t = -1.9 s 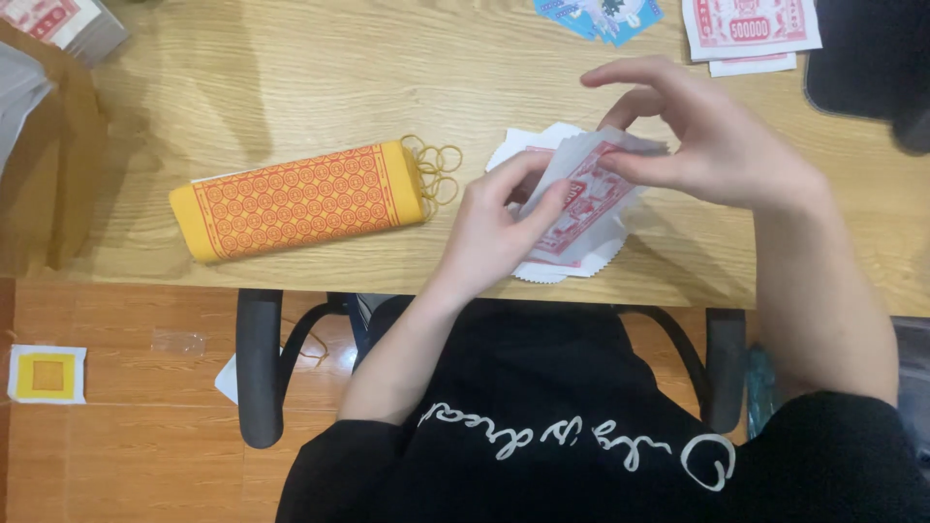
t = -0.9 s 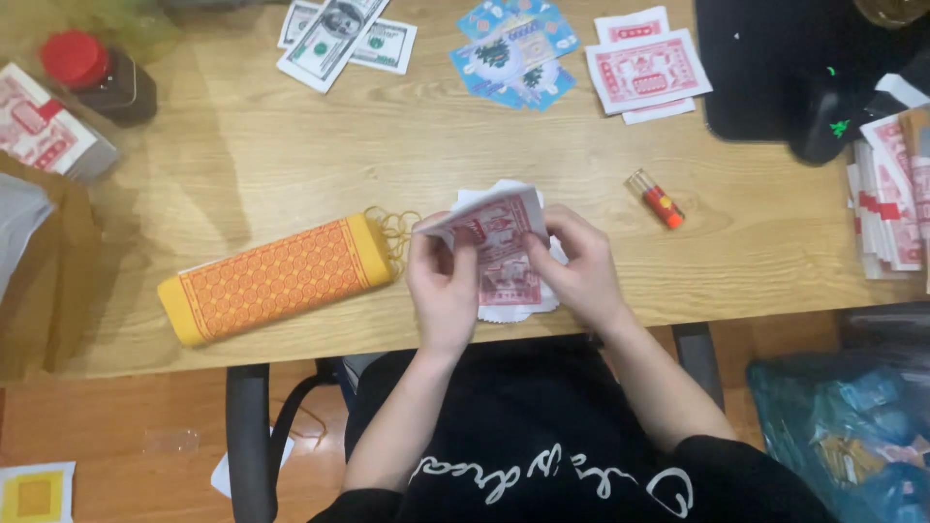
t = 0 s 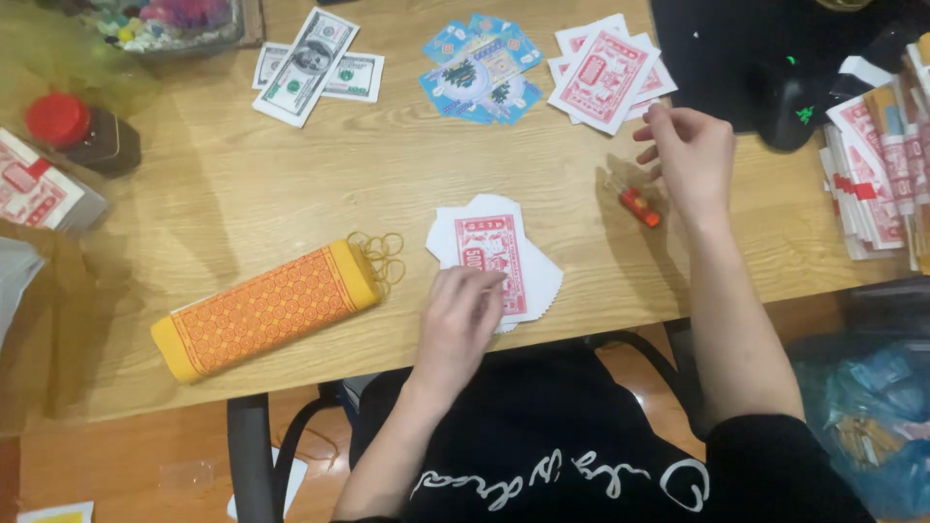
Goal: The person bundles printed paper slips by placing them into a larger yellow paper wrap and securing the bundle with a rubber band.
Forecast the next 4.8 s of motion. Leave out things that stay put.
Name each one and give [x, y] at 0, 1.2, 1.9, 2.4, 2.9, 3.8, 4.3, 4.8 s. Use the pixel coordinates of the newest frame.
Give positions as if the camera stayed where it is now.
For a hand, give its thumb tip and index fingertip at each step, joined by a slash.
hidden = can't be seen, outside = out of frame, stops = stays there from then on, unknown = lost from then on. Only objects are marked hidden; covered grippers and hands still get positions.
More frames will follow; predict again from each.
stack of red-printed paper slips: [493, 264] [471, 270] [484, 263] [509, 244] [494, 293] [499, 321] [496, 315] [500, 313]
left hand: [497, 285]/[501, 272] [510, 301]/[510, 299] [508, 299]/[509, 299] [452, 261]/[433, 233] [486, 284]/[454, 311] [498, 308]/[494, 319] [498, 304]/[497, 308] [498, 301]/[480, 321]
right hand: [644, 111]/[638, 125] [503, 276]/[476, 227] [500, 260]/[511, 217] [517, 238]/[525, 230] [528, 265]/[540, 194] [504, 277]/[499, 237] [508, 256]/[512, 245] [518, 266]/[504, 245]

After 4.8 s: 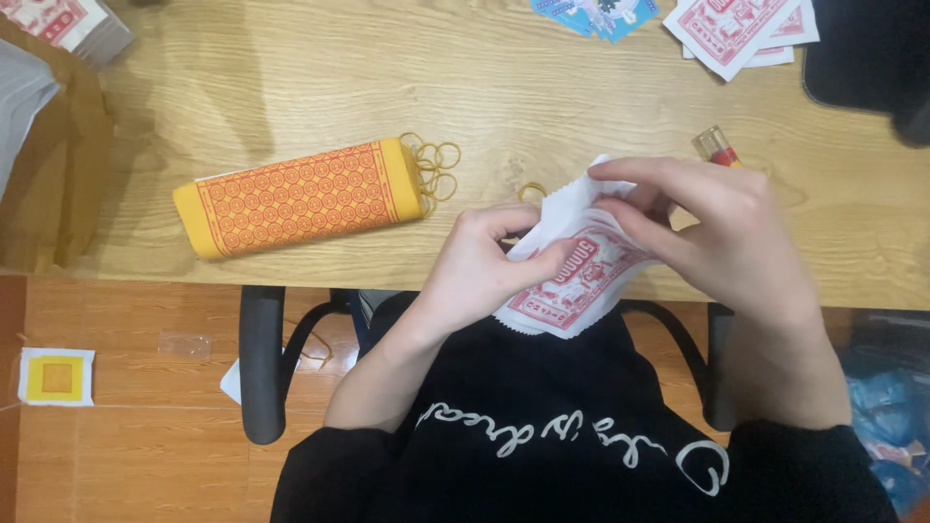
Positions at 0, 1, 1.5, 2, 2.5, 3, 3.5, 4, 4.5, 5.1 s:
stack of red-printed paper slips: [581, 259] [558, 235] [546, 208] stops
thin bunch of red-printed paper slips: hidden [579, 199] [565, 174] [533, 173] [779, 3] [734, 21] stops
left hand: [571, 245]/[545, 263] [546, 213]/[541, 226] [534, 186]/[538, 172] [497, 164]/[506, 152] [465, 165]/[462, 145] [534, 219]/[541, 209] [553, 240]/[550, 236] [548, 237]/[545, 240] [551, 238]/[548, 237] [554, 197]/[533, 192]
right hand: [606, 210]/[600, 181] [587, 217]/[592, 191] [591, 175]/[613, 118] [562, 175]/[567, 151] [812, 23]/[812, 19] [832, 27]/[832, 15] [549, 145]/[529, 123] [537, 149]/[500, 146] [545, 157]/[541, 155] [603, 159]/[575, 112]

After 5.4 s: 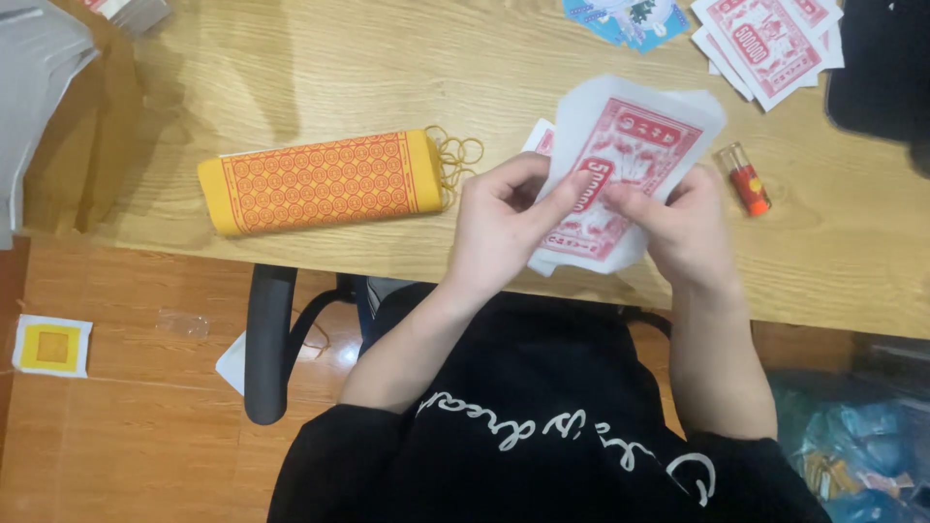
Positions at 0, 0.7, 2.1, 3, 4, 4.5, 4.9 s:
thin bunch of red-printed paper slips: hidden hidden [627, 182] [557, 137] [757, 40] stops
thin bunch of red-printed paper slips: [625, 177] [630, 212] [608, 241] [568, 201] [559, 146] [607, 186] [630, 179]
left hand: [592, 174]/[572, 192] [574, 167]/[579, 152] [584, 231]/[599, 222] [545, 185]/[560, 176] [542, 147]/[543, 144] [556, 163]/[559, 156] [551, 163]/[564, 150]
right hand: [598, 199]/[609, 158] [609, 212]/[616, 196] [730, 228]/[651, 144] [596, 158]/[599, 136] [805, 27]/[787, 47] [604, 189]/[608, 174] [626, 180]/[624, 154]

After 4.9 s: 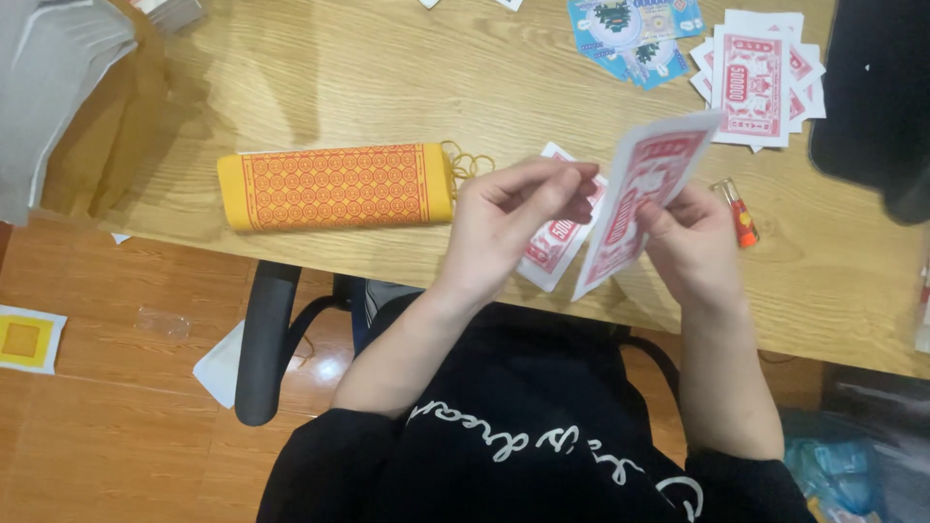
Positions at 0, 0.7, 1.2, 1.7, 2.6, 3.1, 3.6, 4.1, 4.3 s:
stack of red-printed paper slips: [557, 232] [571, 223] [572, 196] [565, 171] [580, 219] [602, 148] [588, 144] [541, 205] [549, 215]
thin bunch of red-printed paper slips: [639, 200] [691, 186] [692, 189] [619, 181] [649, 164] [614, 152] hidden hidden hidden
left hand: [573, 178]/[585, 167] [560, 224]/[544, 183] [562, 208]/[548, 185] [591, 190]/[580, 161] [562, 187]/[580, 161] [562, 172]/[563, 148] [541, 154]/[548, 121] [510, 162]/[577, 128] [536, 168]/[601, 147]
right hand: [637, 200]/[634, 177] [692, 197]/[690, 181] [692, 197]/[690, 185] [613, 179]/[618, 167] [643, 166]/[659, 146] [611, 164]/[652, 124] [595, 154]/[602, 130] [688, 200]/[666, 184] [739, 204]/[751, 193]

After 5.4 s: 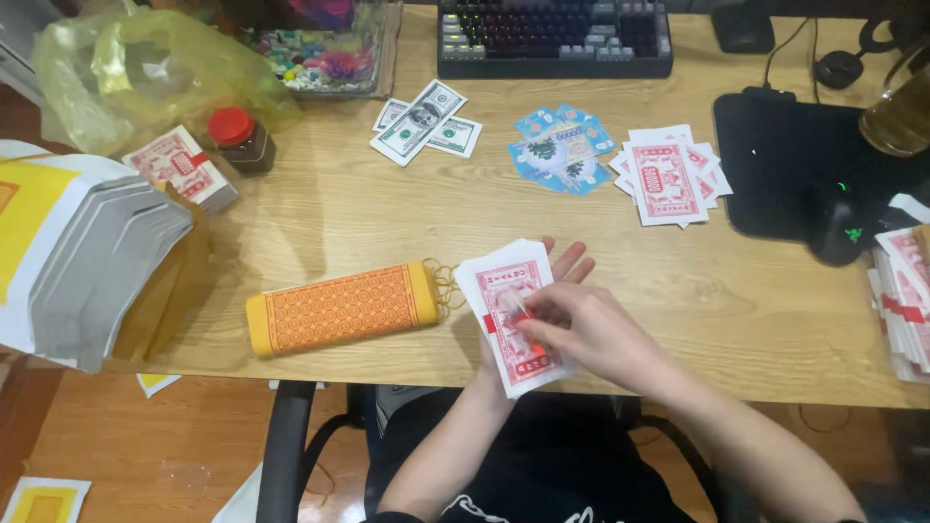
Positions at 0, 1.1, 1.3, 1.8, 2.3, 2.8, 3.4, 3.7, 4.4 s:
stack of red-printed paper slips: [516, 317] [515, 332] [521, 331] [516, 323] [513, 310] [508, 304] [511, 296] [524, 290] [506, 294]
red and orange lighter: [523, 324] hidden hidden hidden hidden hidden [502, 298] [503, 303] [504, 314]
left hand: [481, 274]/[550, 244] [483, 287]/[543, 264] [491, 289]/[553, 268] [483, 280]/[546, 252] [480, 260]/[539, 239] [481, 257]/[541, 242] [450, 270]/[506, 261] [465, 255]/[537, 247] [433, 244]/[522, 234]
right hand: [520, 329]/[523, 305] [532, 345]/[526, 336] [539, 334]/[534, 328] [536, 337]/[530, 328] [543, 322]/[535, 316] [532, 314]/[533, 304] [508, 306]/[509, 287] [515, 294]/[516, 275] [505, 319]/[510, 306]

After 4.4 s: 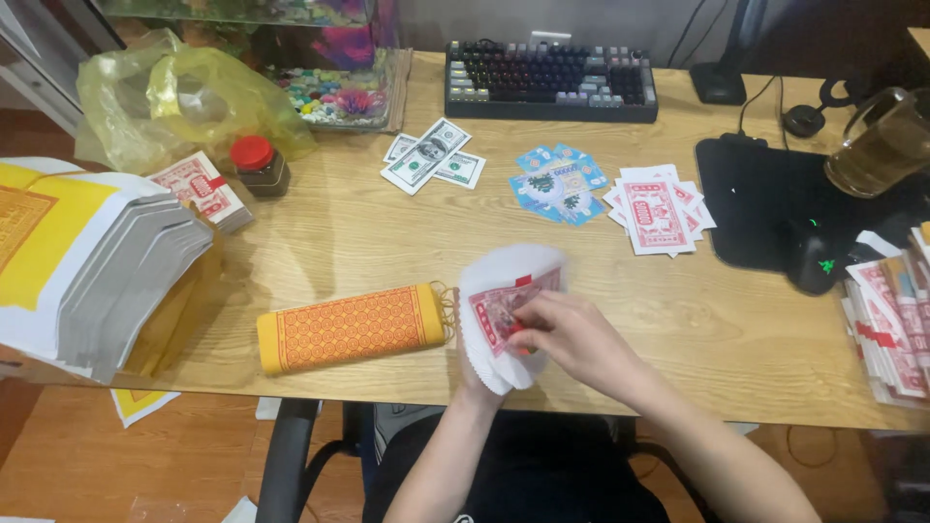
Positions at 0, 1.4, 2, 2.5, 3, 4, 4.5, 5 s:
stack of red-printed paper slips: [511, 315] [515, 307] [510, 309] [507, 307] [505, 306] [499, 271] [538, 284] [549, 303]
red and orange lighter: [513, 331] [511, 341] [509, 321] [506, 328] [502, 335] [583, 348] [585, 358] hidden
left hand: [443, 266]/[526, 259] [421, 310]/[476, 302] [449, 282]/[512, 272] [450, 287]/[514, 272] [473, 303]/[508, 288] [464, 291]/[447, 275] [516, 308]/[493, 289] [526, 319]/[501, 284]
right hand: [511, 339]/[516, 326] [511, 349]/[514, 329] [513, 330]/[512, 314] [511, 328]/[507, 317] [496, 343]/[499, 315] [581, 341]/[582, 314] [549, 293]/[559, 285] [598, 295]/[610, 229]

